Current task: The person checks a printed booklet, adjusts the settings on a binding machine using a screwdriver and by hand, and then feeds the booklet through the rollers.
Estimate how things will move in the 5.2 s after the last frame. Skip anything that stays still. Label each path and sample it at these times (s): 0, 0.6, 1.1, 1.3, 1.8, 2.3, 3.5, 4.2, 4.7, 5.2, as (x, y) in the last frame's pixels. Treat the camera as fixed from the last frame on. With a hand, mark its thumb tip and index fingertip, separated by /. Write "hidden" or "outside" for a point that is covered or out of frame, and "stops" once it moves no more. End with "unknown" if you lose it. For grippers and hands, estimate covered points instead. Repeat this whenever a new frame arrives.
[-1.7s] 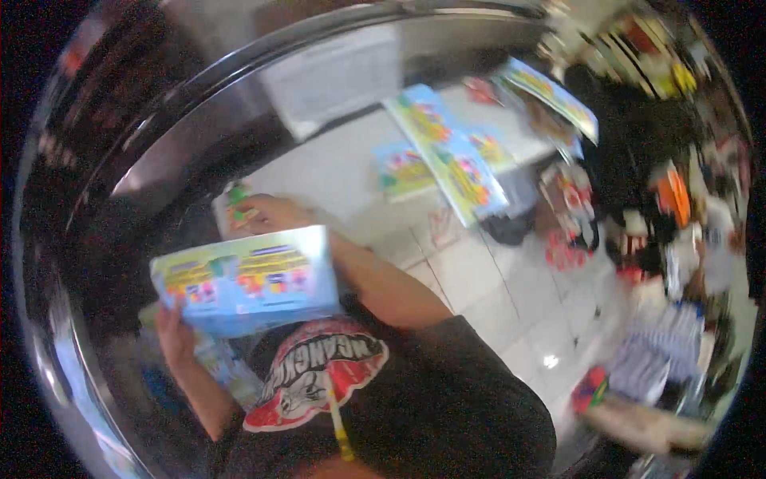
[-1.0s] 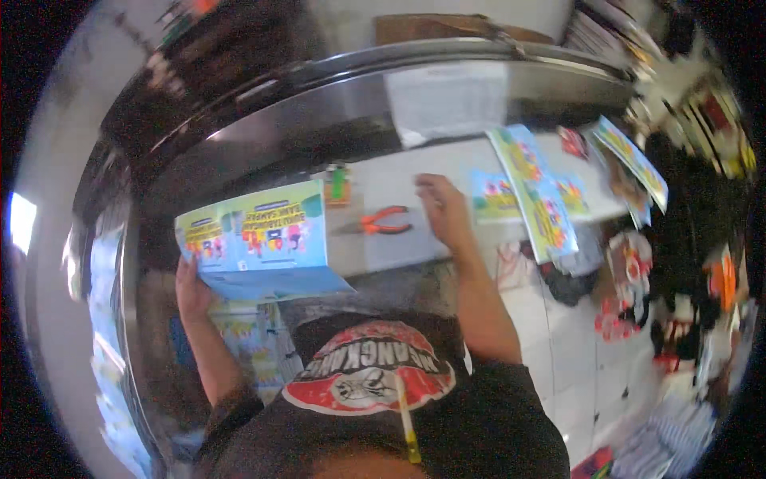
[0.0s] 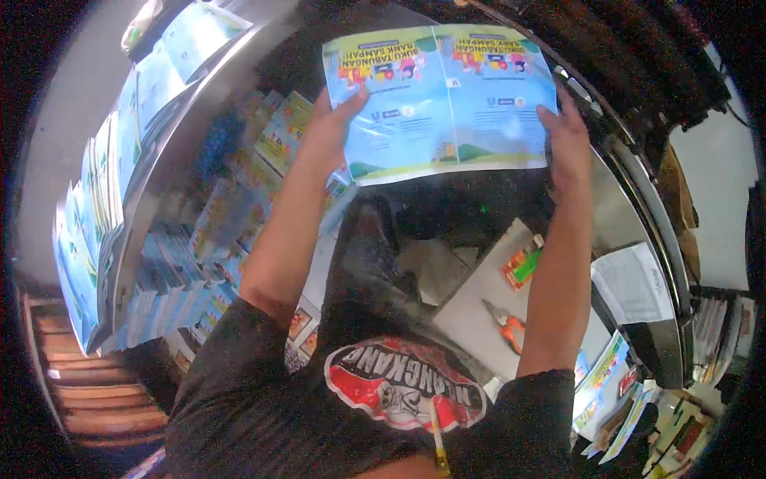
light blue printed booklet: (445, 102) (436, 95) (434, 106) (442, 93) (445, 97) (453, 85) (456, 97) (451, 97) (450, 98) (447, 104)
left hand: (366, 95)/(361, 80) (339, 69)/(338, 57) (337, 79)/(333, 68) (349, 62)/(346, 52) (369, 94)/(370, 85) (380, 82)/(379, 75) (382, 89)/(388, 82) (383, 89)/(385, 79) (381, 90)/(383, 81) (374, 97)/(379, 90)
right hand: (539, 108)/(548, 84) (536, 90)/(544, 72) (545, 95)/(552, 72) (547, 90)/(556, 70) (539, 96)/(554, 85) (526, 134)/(525, 122) (588, 324)/(597, 318) (586, 324)/(590, 321) stops

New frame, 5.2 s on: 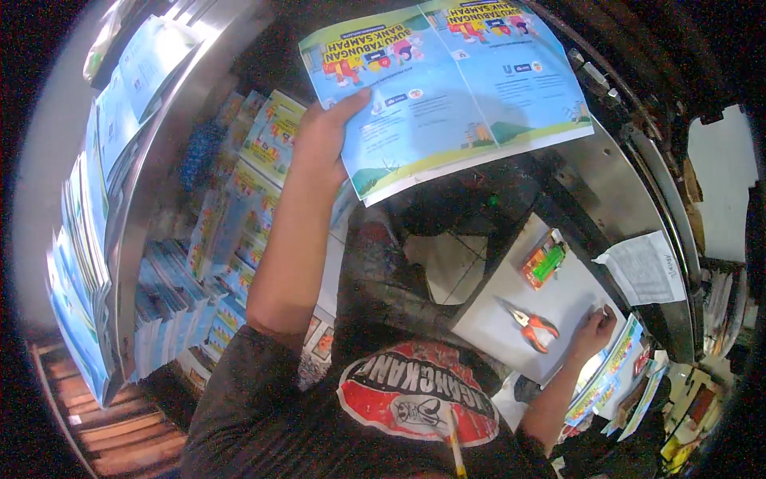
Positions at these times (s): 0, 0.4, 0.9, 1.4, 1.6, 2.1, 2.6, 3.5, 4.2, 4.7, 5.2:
left hand: (368, 95)/(372, 84) (372, 93)/(375, 81) (371, 94)/(375, 83) (371, 98)/(368, 83) (363, 100)/(362, 85) (370, 99)/(372, 86) (360, 103)/(359, 92) (367, 105)/(367, 91) (363, 114)/(360, 95) (396, 116)/(385, 100) (392, 114)/(381, 98)

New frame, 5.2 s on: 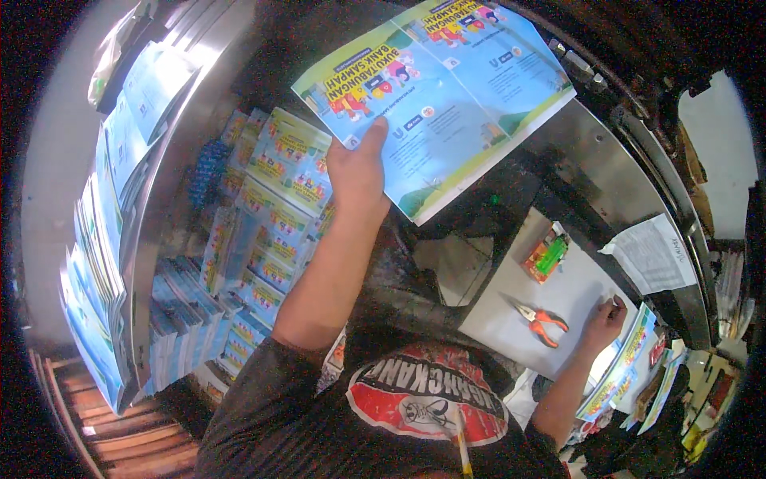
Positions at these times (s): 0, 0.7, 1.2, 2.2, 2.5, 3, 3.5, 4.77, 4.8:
light blue printed booklet: (443, 105) (440, 106) (442, 106) (443, 109) (443, 109) (443, 108) (445, 110) (430, 217) (426, 226)
left hand: (383, 122)/(372, 108) (384, 130)/(372, 112) (383, 130)/(372, 113) (381, 136)/(368, 120) (382, 135)/(370, 119) (382, 136)/(367, 118) (379, 139)/(366, 123) (343, 218)/(336, 188) (336, 232)/(331, 199)

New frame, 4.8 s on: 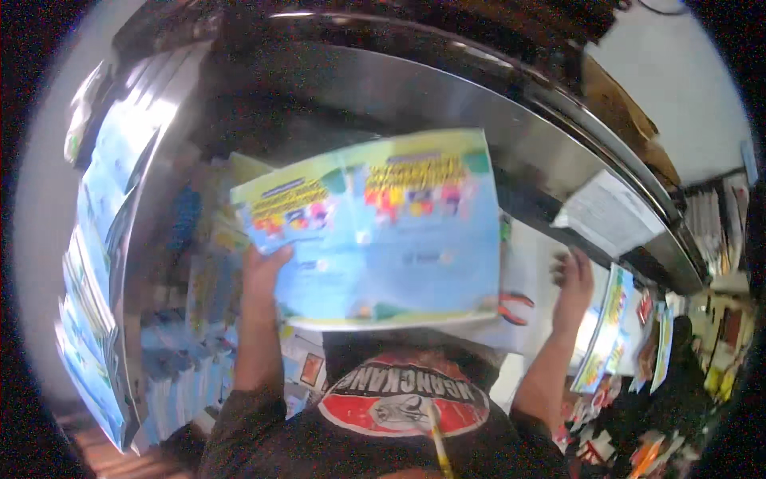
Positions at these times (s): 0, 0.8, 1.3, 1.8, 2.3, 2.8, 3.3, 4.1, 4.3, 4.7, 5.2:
light blue printed booklet: (371, 235) (407, 297) (410, 281) (402, 190) (368, 123) (371, 114) (383, 113) (374, 119) stops
left hand: (290, 252)/(283, 226) (302, 286)/(300, 243) (323, 267)/(323, 225) (260, 158)/(298, 149) (315, 126)/(320, 117) (300, 181)/(279, 151) (163, 173)/(118, 147) (172, 179)/(131, 153) stops
right hand: (573, 258)/(570, 249) (524, 281)/(527, 251) (535, 277)/(557, 217) (475, 195)/(465, 171) (436, 121)/(429, 103) (438, 111)/(430, 94) (447, 106)/(441, 91) (438, 110)/(430, 95) stops

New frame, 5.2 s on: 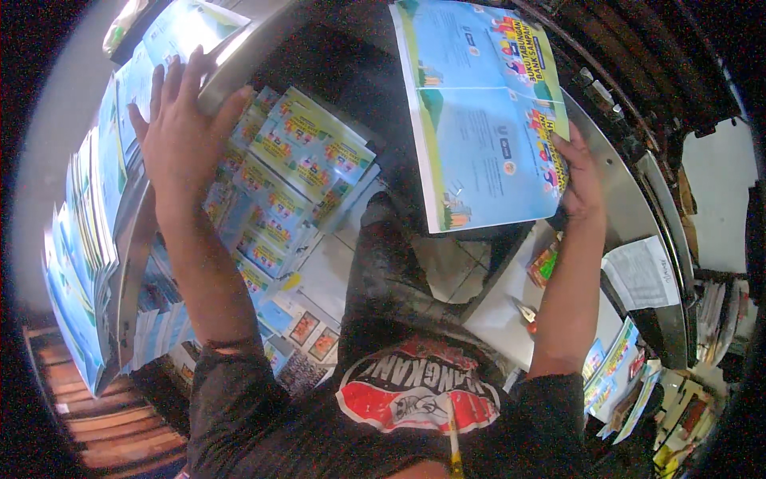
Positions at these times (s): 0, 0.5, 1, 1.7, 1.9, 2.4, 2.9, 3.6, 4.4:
light blue printed booklet: (483, 110) (481, 109) (478, 118) (481, 117) (473, 113) (475, 117) (473, 116) (468, 155) (447, 293)
right hand: (552, 135)/(545, 112) (551, 133)/(544, 111) (550, 141)/(544, 118) (549, 141)/(542, 120) (548, 138)/(542, 115) (547, 143)/(541, 120) (545, 137)/(538, 115) (541, 182)/(541, 153) (531, 307)/(526, 274)

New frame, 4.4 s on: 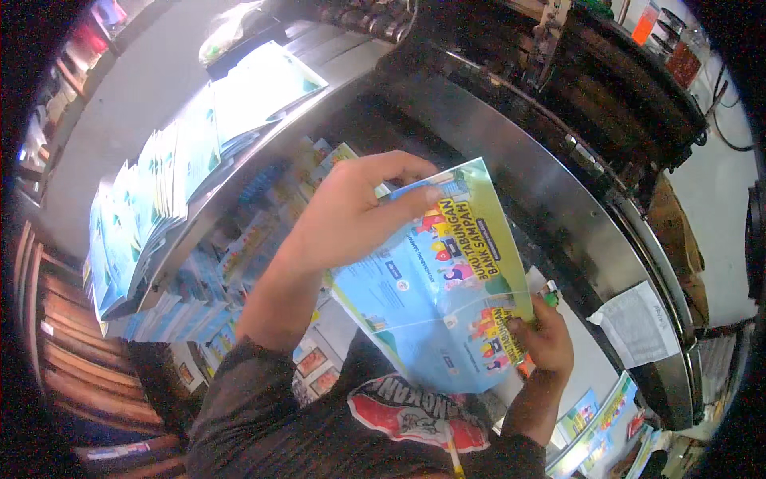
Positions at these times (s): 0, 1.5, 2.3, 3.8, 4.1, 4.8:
light blue printed booklet: (433, 287) (449, 245) (491, 241) (534, 242) (613, 228) (514, 219)
left hand: (434, 199)/(434, 184) (374, 310)/(364, 338) (444, 299)/(448, 315) (554, 40)/(531, 18) (622, 449)/(673, 374) (438, 284)/(387, 197)
right hand: (509, 325)/(508, 299) (537, 291)/(556, 282) (550, 302)/(554, 287) (570, 329)/(577, 307) (600, 310)/(603, 296) (534, 272)/(534, 256)

